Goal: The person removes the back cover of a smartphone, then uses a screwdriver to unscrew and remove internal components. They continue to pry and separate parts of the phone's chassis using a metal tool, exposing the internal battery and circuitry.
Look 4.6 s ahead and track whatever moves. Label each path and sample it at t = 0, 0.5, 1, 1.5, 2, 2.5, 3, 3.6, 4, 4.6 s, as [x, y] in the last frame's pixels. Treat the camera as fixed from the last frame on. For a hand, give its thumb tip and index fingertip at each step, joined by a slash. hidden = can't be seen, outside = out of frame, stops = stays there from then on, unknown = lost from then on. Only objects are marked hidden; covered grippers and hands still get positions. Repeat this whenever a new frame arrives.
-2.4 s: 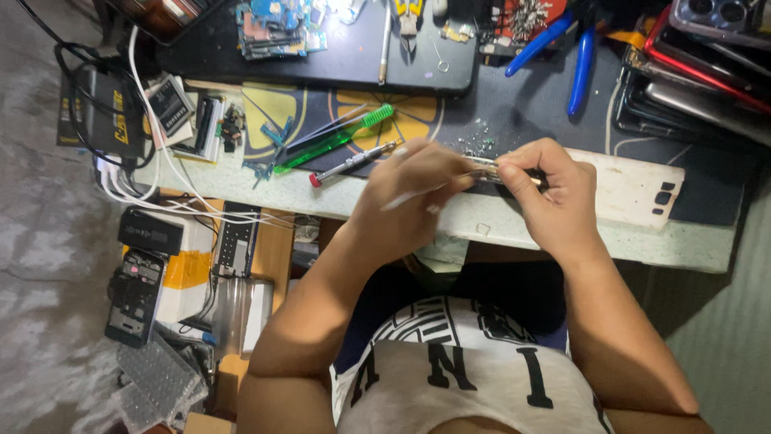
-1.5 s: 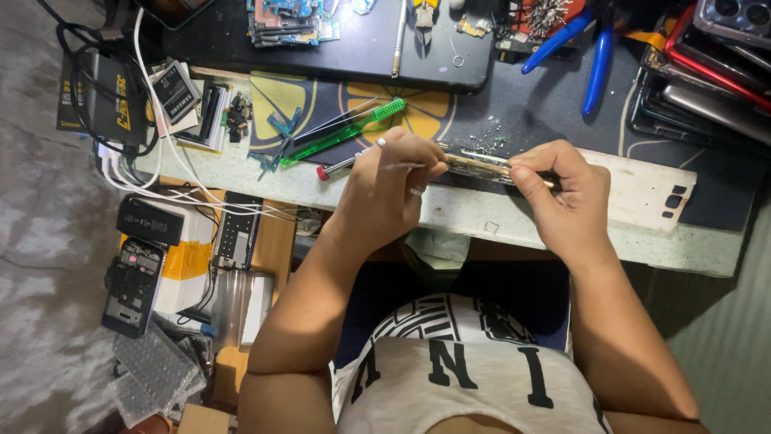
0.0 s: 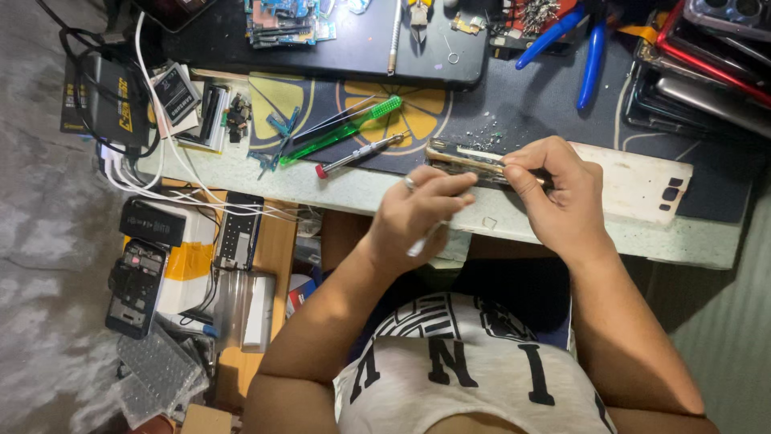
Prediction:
gold-framed smartphone: [488, 165] [487, 164] [485, 164] [486, 164] [485, 166] [484, 163] [488, 166] [486, 162] [491, 161] [474, 126]
thin metal pry tool: [431, 231] [364, 189] [378, 168] [375, 146] [376, 134] [369, 175] [349, 171] [378, 153] [376, 135] [399, 70]
left hand: [452, 206]/[456, 198] [398, 180]/[371, 179] [408, 161]/[392, 160] [411, 147]/[392, 139] [409, 142]/[387, 129] [398, 167]/[376, 166] [387, 162]/[361, 160] [409, 152]/[386, 146] [412, 139]/[391, 132] [428, 95]/[407, 82]
right hand: [510, 166]/[514, 167] [513, 162]/[517, 163] [511, 164]/[516, 165] [514, 165]/[518, 166] [510, 167]/[516, 168] [512, 163]/[517, 164] [514, 164]/[518, 167] [517, 163]/[521, 163] [524, 160]/[527, 162] [535, 125]/[527, 131]

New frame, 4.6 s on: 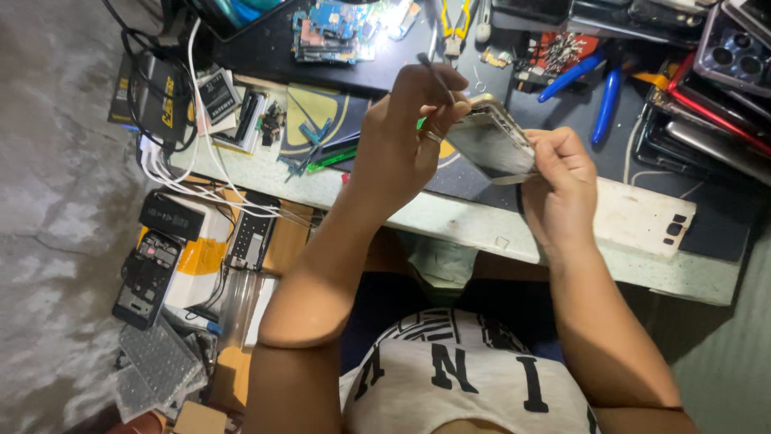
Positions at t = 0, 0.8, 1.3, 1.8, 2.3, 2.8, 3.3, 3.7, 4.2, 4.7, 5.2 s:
gold-framed smartphone: [492, 141] [542, 151] [541, 151] [529, 137] [525, 141] [531, 142] [540, 137] [539, 137] [543, 135] [545, 140] [558, 142]
thin metal pry tool: [438, 81] [548, 70] [529, 53] [447, 124] [489, 102] [494, 72] [472, 152] [460, 170] [442, 154] [449, 138] [461, 191]
left hand: [459, 104]/[445, 91] [556, 100]/[543, 69] [547, 94]/[537, 57] [494, 127]/[499, 125] [502, 126]/[496, 97] [515, 99]/[502, 68] [505, 145]/[501, 139] [497, 157]/[481, 153] [488, 153]/[462, 144] [493, 148]/[464, 131] [499, 181]/[476, 175]
right hand: [546, 142]/[539, 148] [496, 158]/[572, 103] [495, 155]/[565, 111] [487, 156]/[558, 105] [488, 159]/[551, 109] [496, 150]/[558, 111] [500, 155]/[566, 113] [503, 158]/[567, 112] [501, 158]/[572, 112] [504, 161]/[577, 121] [518, 171]/[596, 129]

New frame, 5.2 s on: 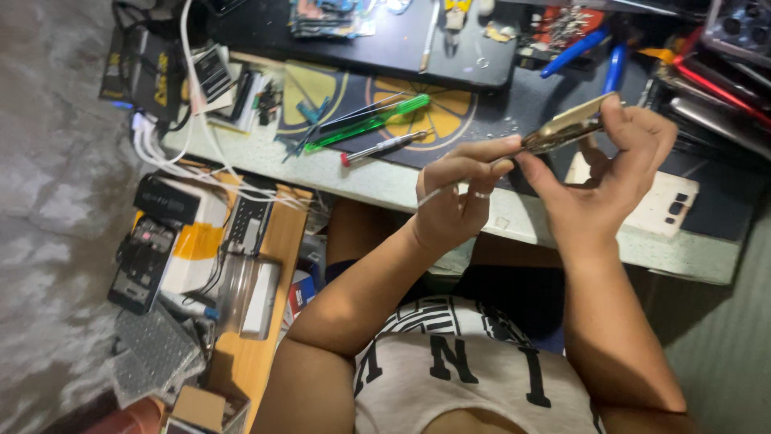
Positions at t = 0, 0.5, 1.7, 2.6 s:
gold-framed smartphone: [564, 127] [605, 129] [611, 133] [566, 127]
thin metal pry tool: [464, 177] [500, 180] [530, 155] [497, 199]
left hand: [503, 167]/[479, 160] [539, 162]/[522, 159] [547, 154]/[539, 145] [506, 176]/[514, 159]
right hand: [521, 157]/[604, 112] [553, 157]/[652, 127] [589, 157]/[670, 127] [567, 131]/[617, 115]

